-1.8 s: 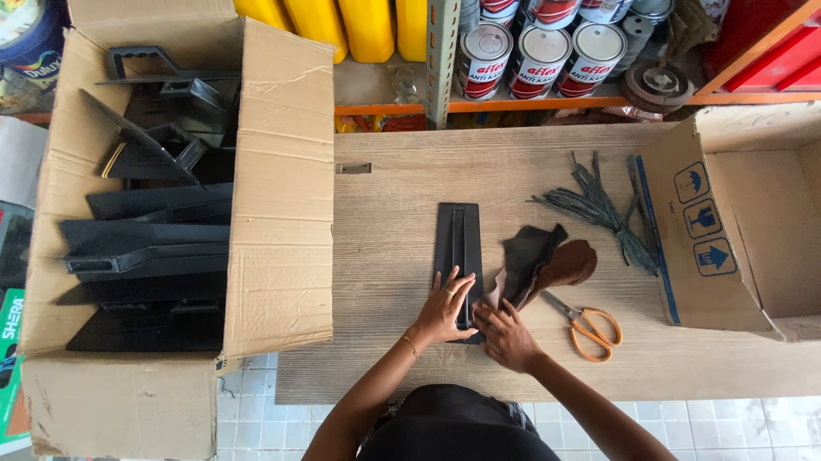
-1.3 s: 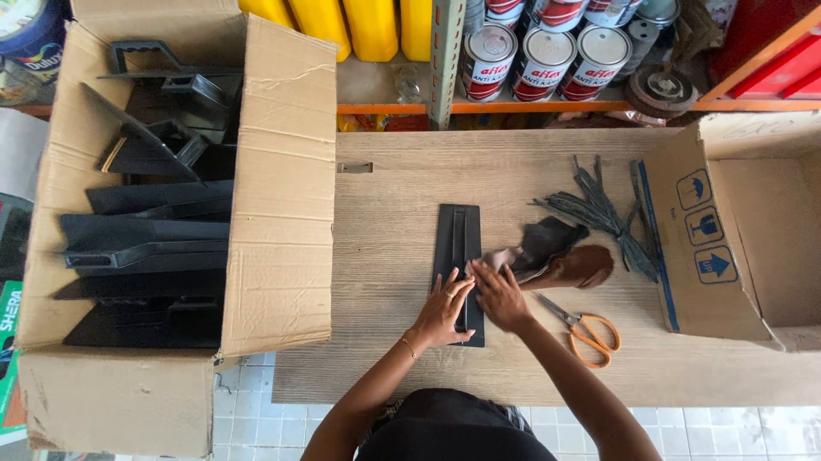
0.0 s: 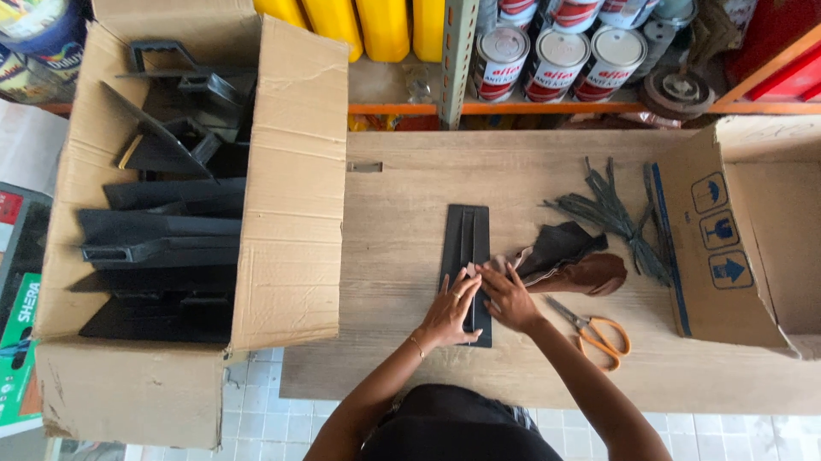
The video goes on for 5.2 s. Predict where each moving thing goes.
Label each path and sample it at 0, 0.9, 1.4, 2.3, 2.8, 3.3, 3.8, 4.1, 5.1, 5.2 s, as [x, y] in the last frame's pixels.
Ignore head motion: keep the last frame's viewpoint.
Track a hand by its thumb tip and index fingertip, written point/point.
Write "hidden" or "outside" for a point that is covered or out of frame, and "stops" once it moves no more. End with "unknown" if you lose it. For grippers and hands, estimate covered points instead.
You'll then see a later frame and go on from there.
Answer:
black plastic plastering trowel: [467, 271] [467, 274] [472, 253] [468, 252] [467, 249] [465, 250] [465, 249] [465, 250] [465, 266] [466, 265]
brown and black cloth rag: [559, 264] [556, 247] [570, 266] [563, 277] [563, 266] [549, 243] [556, 250] [560, 268] [562, 260] [561, 255]
left hand: [477, 333]/[482, 284] [479, 337]/[480, 279] [488, 324]/[481, 254] [487, 321]/[481, 255] [482, 313]/[482, 254] [474, 310]/[480, 254] [479, 312]/[473, 248] [484, 317]/[472, 249] [473, 325]/[477, 271] [473, 325]/[478, 271]
right hand: [484, 303]/[475, 279] [484, 243]/[479, 219] [489, 310]/[481, 282] [480, 316]/[477, 287] [482, 295]/[476, 271] [476, 219]/[476, 194] [476, 244]/[475, 220] [480, 306]/[472, 280] [479, 266]/[475, 243] [479, 255]/[476, 233]

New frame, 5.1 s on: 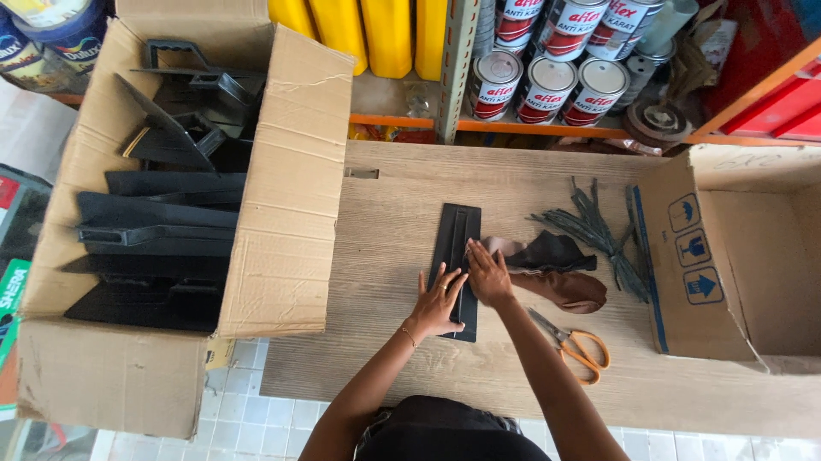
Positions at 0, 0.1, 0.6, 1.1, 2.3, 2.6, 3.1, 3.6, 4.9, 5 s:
black plastic plastering trowel: [455, 269] [457, 268] [455, 267] [459, 263] [456, 266] [456, 266] [453, 267] [454, 266] [467, 281] [468, 281]
brown and black cloth rag: [549, 269] [548, 264] [538, 256] [546, 273] [533, 283] [545, 266] [543, 257] [544, 256] [547, 269] [550, 267]
left hand: [460, 327]/[467, 274] [461, 327]/[468, 274] [459, 326]/[469, 273] [463, 326]/[468, 270] [460, 326]/[466, 274] [457, 327]/[465, 275] [458, 329]/[465, 276] [458, 328]/[463, 275] [470, 326]/[477, 292] [470, 325]/[477, 292]
right hand: [469, 272]/[466, 250] [470, 262]/[468, 240] [467, 232]/[469, 211] [472, 322]/[463, 292] [472, 351]/[466, 322] [471, 298]/[466, 271] [473, 236]/[471, 212] [470, 248]/[469, 223] [488, 302]/[474, 296] [489, 298]/[475, 290]

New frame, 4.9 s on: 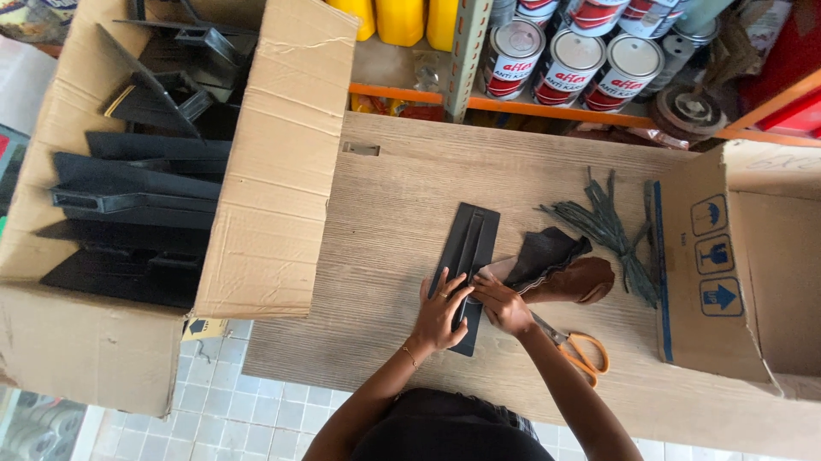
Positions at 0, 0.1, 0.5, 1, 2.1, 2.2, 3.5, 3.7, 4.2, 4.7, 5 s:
brown and black cloth rag: [552, 269] [555, 267] [563, 262] [562, 270] [559, 280] [556, 278] [543, 297] [554, 291] [564, 279] [548, 261] [557, 270]
right hand: [485, 299]/[470, 292] [487, 296]/[472, 285] [482, 246]/[482, 220] [473, 266]/[476, 238] [483, 252]/[482, 227] [484, 244]/[485, 218] [462, 360]/[459, 329] [471, 339]/[468, 309] [485, 262]/[482, 235] [484, 225]/[487, 200] [480, 262]/[475, 236]

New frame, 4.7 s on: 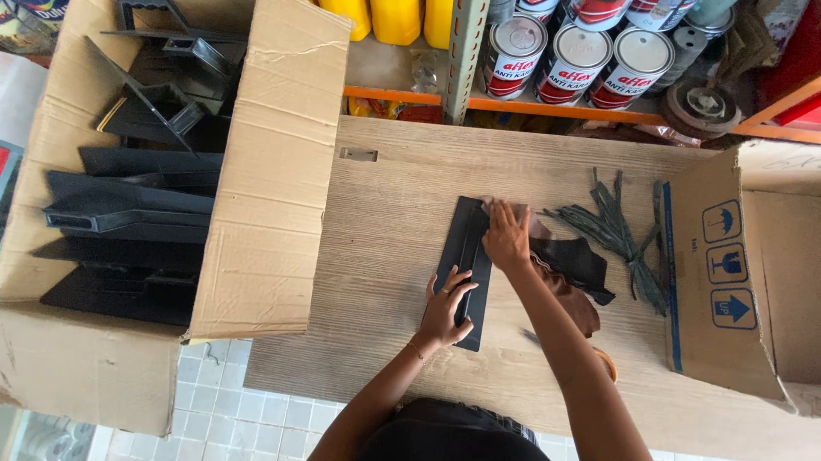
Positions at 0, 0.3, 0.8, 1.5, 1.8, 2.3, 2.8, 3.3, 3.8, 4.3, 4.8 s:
brown and black cloth rag: [554, 268] [563, 278] [564, 281] [561, 282] [577, 301] [566, 300] [536, 295] [572, 301] [542, 297] [583, 304] [588, 306]
left hand: [467, 323]/[478, 287] [467, 321]/[477, 286] [466, 321]/[477, 286] [452, 322]/[470, 289] [424, 300]/[455, 276] [433, 256]/[429, 233] [437, 255]/[418, 237] stops
right hand: [487, 230]/[490, 205] [483, 269]/[477, 242] [482, 267]/[479, 241] [485, 248]/[491, 221] [489, 286]/[495, 258] [497, 262]/[496, 255] [454, 285]/[451, 269] [484, 274]/[496, 254] [459, 287]/[461, 264] [500, 278]/[511, 255] [508, 272]/[523, 248]

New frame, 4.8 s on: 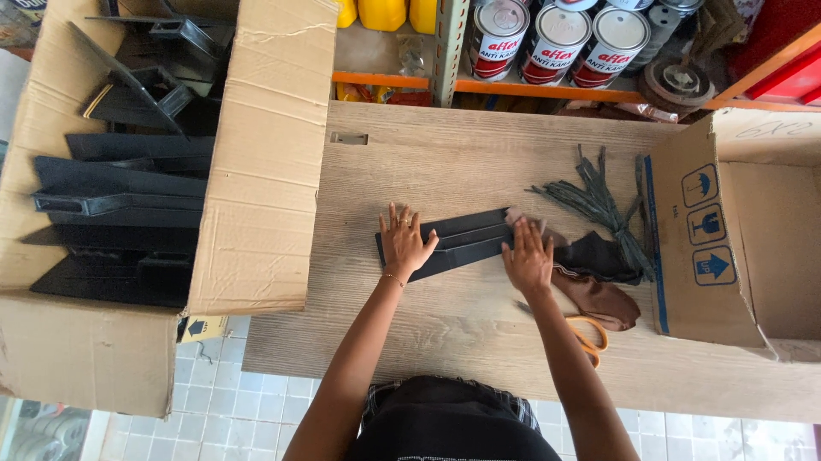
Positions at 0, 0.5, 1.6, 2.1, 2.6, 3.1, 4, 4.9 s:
black plastic plastering trowel: [448, 241] [445, 244] [446, 246] [450, 245] [449, 253] stops
brown and black cloth rag: [580, 271] [515, 242] [523, 251] [568, 259] [575, 270] [551, 281] [541, 272] [543, 272]
left hand: [435, 233]/[417, 215] [432, 234]/[416, 215] [433, 235]/[418, 218] [435, 235]/[418, 216] [436, 233]/[424, 194] [455, 225]/[442, 189] [454, 222]/[452, 183] [464, 209]/[458, 186]
right hand: [502, 244]/[516, 221] [426, 253]/[433, 231] [436, 271]/[440, 236] [485, 247]/[492, 224] [487, 276]/[495, 260] [466, 323]/[469, 305] [450, 268]/[451, 241] [459, 257]/[454, 230]

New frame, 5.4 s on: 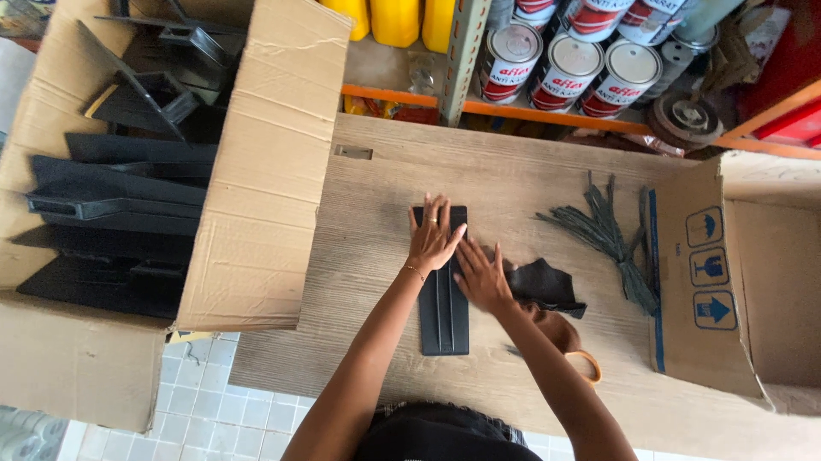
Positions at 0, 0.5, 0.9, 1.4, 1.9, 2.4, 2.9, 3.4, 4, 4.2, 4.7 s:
black plastic plastering trowel: [443, 279] [446, 292] [444, 295] [441, 293] [442, 295] [440, 295] [436, 311] stops
brown and black cloth rag: [536, 298] [541, 317] [548, 313] [535, 295] [545, 305] [550, 314] [542, 317] [540, 308] [533, 307] [537, 307] [553, 315]
left hand: [465, 227]/[450, 200] [472, 242]/[468, 226] [468, 239]/[471, 219] [469, 240]/[469, 218] [471, 240]/[469, 219] [473, 252]/[468, 219] [472, 256]/[475, 237] [473, 256]/[473, 238] [473, 253]/[474, 238] [470, 253]/[473, 237] [474, 263]/[475, 237]
right hand: [456, 275]/[452, 247] [457, 367]/[455, 332] [461, 295]/[463, 264] [459, 260]/[467, 227] [472, 270]/[472, 241] [468, 289]/[469, 260] [451, 331]/[448, 298] [454, 294]/[461, 262] [445, 295]/[445, 273] [451, 289]/[453, 263] [472, 283]/[481, 253]

